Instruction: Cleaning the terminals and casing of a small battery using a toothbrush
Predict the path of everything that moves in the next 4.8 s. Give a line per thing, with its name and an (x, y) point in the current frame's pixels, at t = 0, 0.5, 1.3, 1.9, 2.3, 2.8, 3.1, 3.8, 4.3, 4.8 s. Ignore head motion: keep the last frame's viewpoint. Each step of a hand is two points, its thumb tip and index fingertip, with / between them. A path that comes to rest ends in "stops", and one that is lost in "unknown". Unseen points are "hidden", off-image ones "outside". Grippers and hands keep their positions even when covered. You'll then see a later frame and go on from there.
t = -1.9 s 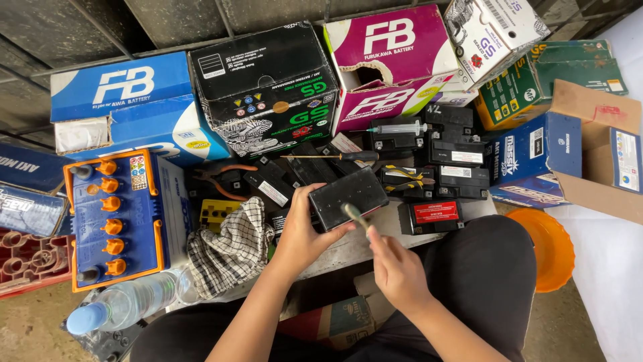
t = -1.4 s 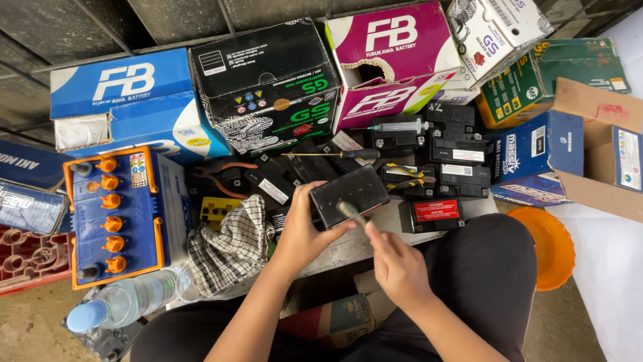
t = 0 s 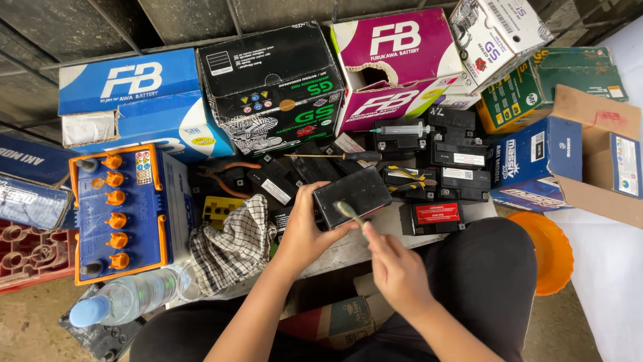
toothbrush: (362, 223) (377, 215) (366, 226) (369, 218) (361, 233) (376, 215) (365, 223) (366, 223) (364, 229) (369, 229)
right hand: (374, 250)/(369, 228) (390, 242)/(385, 220) (378, 255)/(372, 232) (385, 248)/(379, 223) (373, 264)/(369, 237) (384, 250)/(383, 220) (379, 252)/(372, 226) (379, 255)/(373, 228) (373, 263)/(370, 234) (381, 258)/(376, 233)

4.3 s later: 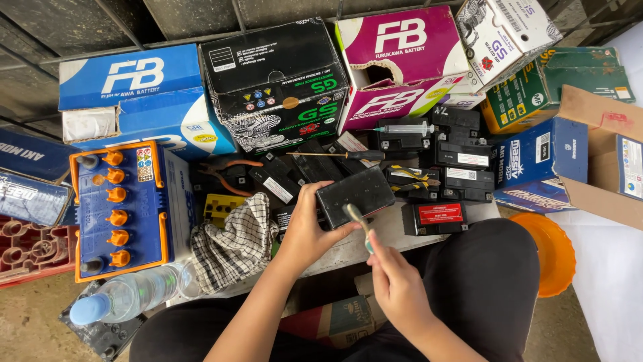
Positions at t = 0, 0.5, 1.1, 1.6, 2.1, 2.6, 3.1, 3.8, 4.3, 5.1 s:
toothbrush: (366, 229) (371, 229) (383, 219) (372, 222) (365, 228) (365, 229) (358, 215) (368, 190) (374, 186) (359, 193)
right hand: (375, 263)/(372, 234) (383, 258)/(378, 234) (392, 250)/(390, 225) (379, 257)/(381, 229) (373, 262)/(375, 235) (378, 261)/(374, 234) (382, 259)/(365, 217) (387, 236)/(374, 193) (388, 235)/(379, 189) (378, 242)/(363, 199)

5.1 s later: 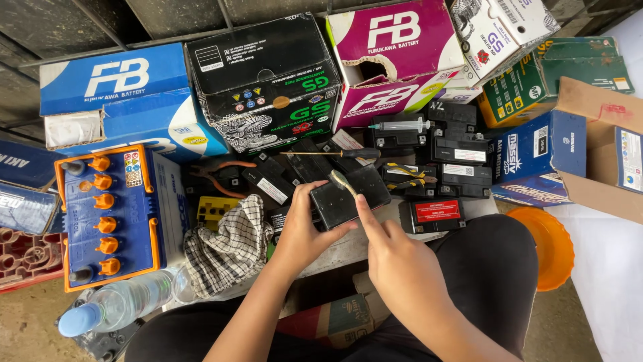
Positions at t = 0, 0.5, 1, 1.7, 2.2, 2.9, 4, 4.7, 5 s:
toothbrush: (355, 194) (375, 185) (381, 184) (356, 207) (377, 189) (384, 189) (372, 218) (356, 230) (367, 221)
right hand: (375, 243)/(359, 200) (390, 236)/(381, 190) (397, 233)/(388, 189) (377, 254)/(363, 212) (395, 236)/(385, 195) (400, 233)/(392, 194) (391, 254)/(382, 224) (375, 269)/(365, 237) (385, 259)/(377, 228)

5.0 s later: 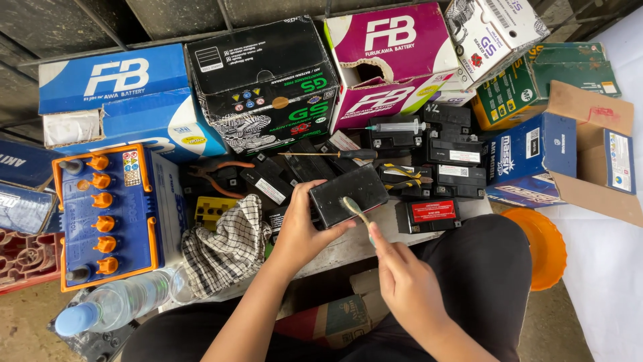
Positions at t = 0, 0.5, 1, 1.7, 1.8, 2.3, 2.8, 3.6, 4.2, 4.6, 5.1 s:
small black battery with red top: (348, 196) (348, 197) (349, 199) (325, 204) (318, 204) (315, 219) (316, 219) (319, 215) (299, 206) stops
toothbrush: (365, 220) (385, 208) (371, 219) (379, 205) (372, 217) (355, 207) (354, 211) (345, 230) (353, 222) (357, 215) (350, 227)
left hand: (352, 225)/(324, 184) (353, 226)/(324, 184) (354, 229)/(327, 182) (299, 206)/(303, 183) (277, 197)/(314, 191) (269, 198)/(317, 199) (271, 198)/(320, 201) (276, 199)/(316, 197) (255, 194)/(299, 184) stops
right hand: (382, 258)/(374, 227) (395, 249)/(393, 217) (383, 257)/(380, 226) (387, 240)/(385, 210) (380, 252)/(381, 224) (370, 244)/(364, 214) (372, 249)/(362, 217) (364, 268)/(356, 237) (362, 262)/(360, 229) (365, 254)/(364, 223) (359, 265)/(357, 234)

